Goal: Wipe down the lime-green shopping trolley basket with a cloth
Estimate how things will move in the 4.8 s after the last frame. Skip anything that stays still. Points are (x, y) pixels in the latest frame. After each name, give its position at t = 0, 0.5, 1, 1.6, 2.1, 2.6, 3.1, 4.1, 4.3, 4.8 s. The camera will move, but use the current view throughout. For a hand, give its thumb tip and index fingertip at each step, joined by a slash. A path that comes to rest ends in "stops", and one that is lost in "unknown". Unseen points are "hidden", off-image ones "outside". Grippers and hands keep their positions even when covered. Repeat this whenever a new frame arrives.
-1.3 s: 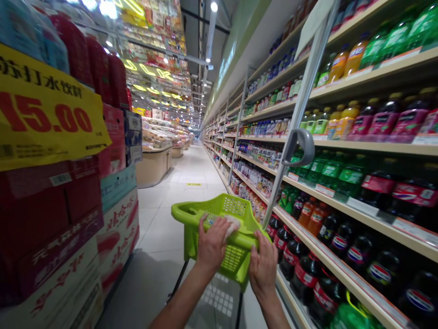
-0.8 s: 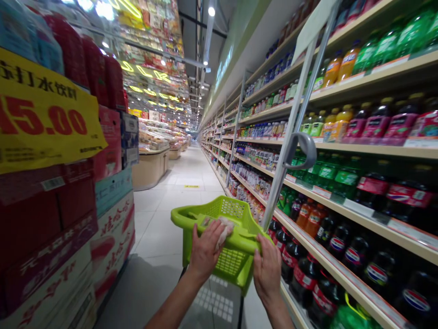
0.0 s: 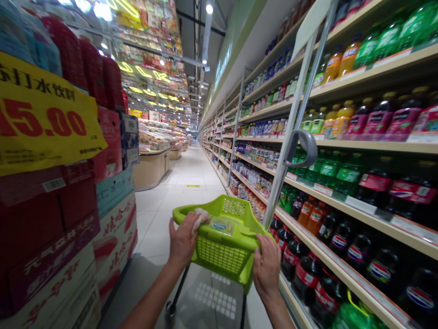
lime-green shopping trolley: (223, 236) (221, 235) (222, 227) (228, 228) (228, 229) stops
small white cloth: (201, 217) (229, 225) (230, 224) (249, 227) (269, 230) (271, 230) (256, 231) (279, 230) (255, 231) (277, 227)
left hand: (193, 227)/(198, 215) (221, 235)/(228, 222) (209, 229)/(215, 220) (219, 233)/(222, 223) (221, 235)/(223, 223) (226, 238)/(227, 225) (228, 239)/(230, 225) (232, 240)/(234, 225) (233, 241)/(235, 225) (232, 244)/(235, 226)
right hand: (258, 249)/(257, 236) (253, 245)/(255, 229) (228, 240)/(223, 233) (247, 247)/(243, 229) (275, 238)/(266, 228) (271, 242)/(272, 229) (263, 243)/(257, 230) (283, 240)/(279, 227) (264, 242)/(259, 227) (282, 238)/(281, 222)

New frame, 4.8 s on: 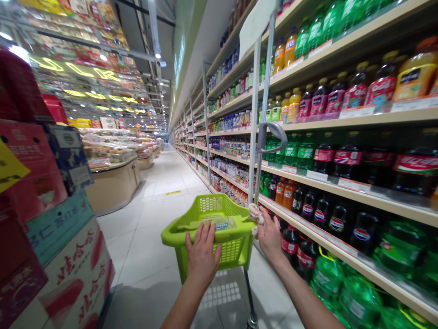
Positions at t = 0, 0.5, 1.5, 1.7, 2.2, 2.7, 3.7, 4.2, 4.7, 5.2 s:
lime-green shopping trolley: (213, 231) (213, 231) (216, 231) (218, 230) (220, 229) (223, 229) (217, 232) (213, 234) (207, 237) (204, 239)
small white cloth: (255, 215) (261, 219) (229, 220) (242, 216) (234, 219) (227, 222) (235, 231) (229, 239) (223, 245) (235, 230)
left hand: (215, 244)/(216, 225) (215, 244)/(216, 225) (201, 246)/(199, 227) (202, 246)/(199, 227) (206, 249)/(205, 228) (200, 244)/(197, 230) (213, 256)/(209, 243) (222, 253)/(217, 246) (220, 255)/(214, 235) (230, 259)/(225, 235)
right hand: (261, 224)/(258, 209) (268, 229)/(259, 216) (239, 233)/(227, 221) (248, 230)/(239, 216) (243, 234)/(234, 221) (235, 237)/(225, 224) (239, 239)/(234, 229) (236, 245)/(228, 234) (233, 254)/(225, 242) (240, 247)/(234, 236)

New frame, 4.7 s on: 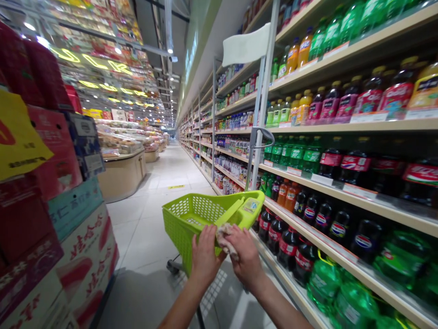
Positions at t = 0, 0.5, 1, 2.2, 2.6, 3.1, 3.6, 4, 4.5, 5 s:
lime-green shopping trolley: (209, 228) (206, 231) (206, 232) (210, 239) (209, 240) (210, 239) (210, 239) (212, 237) (209, 237) (209, 239)
small white cloth: (224, 237) (237, 225) (236, 225) (253, 223) (254, 219) (258, 219) (267, 217) (258, 229) (271, 231) (275, 228)
left hand: (221, 246)/(216, 228) (230, 251)/(227, 229) (226, 251)/(221, 229) (236, 254)/(232, 231) (234, 256)/(228, 232) stops
right hand: (234, 246)/(226, 235) (241, 240)/(235, 229) (241, 237)/(232, 230) (264, 234)/(254, 224) (264, 227)/(258, 219) (267, 226)/(259, 216) (273, 227)/(266, 216) (263, 242)/(254, 233) (275, 249)/(267, 235) (278, 242)/(273, 227)

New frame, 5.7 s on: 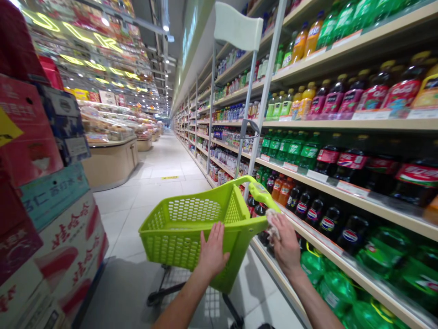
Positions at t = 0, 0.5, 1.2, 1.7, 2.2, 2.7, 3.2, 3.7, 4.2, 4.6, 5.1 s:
lime-green shopping trolley: (202, 232) (203, 233) (205, 235) (207, 236) (209, 235) (211, 235) (214, 236) (218, 237) (212, 239) (214, 240) (216, 237)
small white cloth: (272, 222) (260, 212) (229, 246) (226, 238) (225, 229) (209, 241) (200, 258) (175, 264) (154, 264) (172, 262) (193, 244)
right hand: (272, 235)/(268, 220) (260, 225)/(255, 212) (235, 254)/(224, 245) (233, 252)/(223, 242) (229, 251)/(219, 240) (210, 258)/(200, 249) (201, 269)/(189, 263) (171, 280)/(162, 273) (160, 277)/(148, 272) (174, 278)/(161, 272) (193, 265)/(184, 255)

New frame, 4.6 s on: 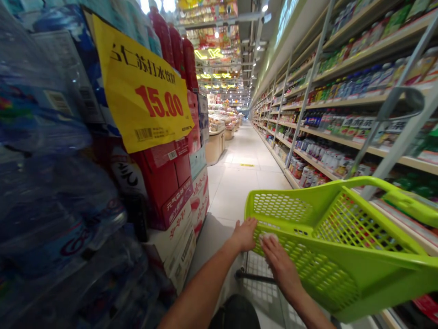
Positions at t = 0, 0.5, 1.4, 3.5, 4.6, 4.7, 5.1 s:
lime-green shopping trolley: (318, 243) (322, 241) (315, 232) (317, 231) (324, 240) (330, 243) (310, 234)
small white cloth: (268, 239) (291, 234) (315, 237) (374, 239) (418, 250) (423, 251) outside
left hand: (253, 244)/(257, 220) (266, 250)/(270, 226) (285, 255)/(292, 232) (333, 271)/(333, 239) (328, 275)/(323, 242) (327, 275)/(323, 242) (315, 270)/(318, 241)
right hand: (270, 254)/(259, 243) (290, 255)/(282, 241) (317, 260)/(305, 246) (385, 257)/(366, 238) unknown

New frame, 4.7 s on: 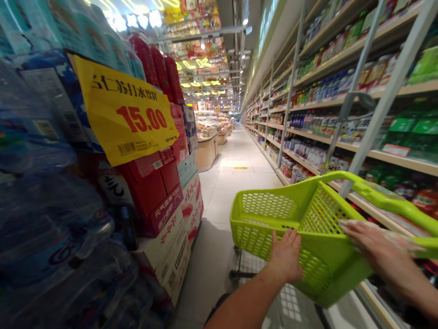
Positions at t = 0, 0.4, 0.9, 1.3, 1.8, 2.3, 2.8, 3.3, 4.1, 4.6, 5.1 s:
lime-green shopping trolley: (304, 235) (289, 229) (288, 228) (286, 227) (288, 228) (291, 229) (291, 229) (293, 231) (307, 237) stops
small white cloth: (376, 233) (406, 228) (397, 224) (403, 229) (410, 226) (408, 227) (380, 227) (313, 227) (279, 229) (277, 230) (273, 228)
left hand: (302, 265)/(299, 235) (293, 262)/(296, 235) (293, 261)/(297, 235) (292, 260)/(297, 236) (295, 263)/(298, 237) (297, 265)/(299, 237) (297, 266)/(299, 238) (299, 252)/(300, 230) (278, 235)/(283, 226) (275, 238)/(281, 227) (270, 235)/(276, 226)
right hand: (353, 240)/(338, 229) (380, 233)/(361, 220) (413, 232)/(395, 215) (400, 244)/(400, 221) (415, 243)/(396, 221) (404, 247)/(388, 223) (375, 243)/(362, 220) (321, 244)/(311, 222) (341, 244)/(337, 235) (335, 245)/(332, 236) (328, 243)/(324, 237)

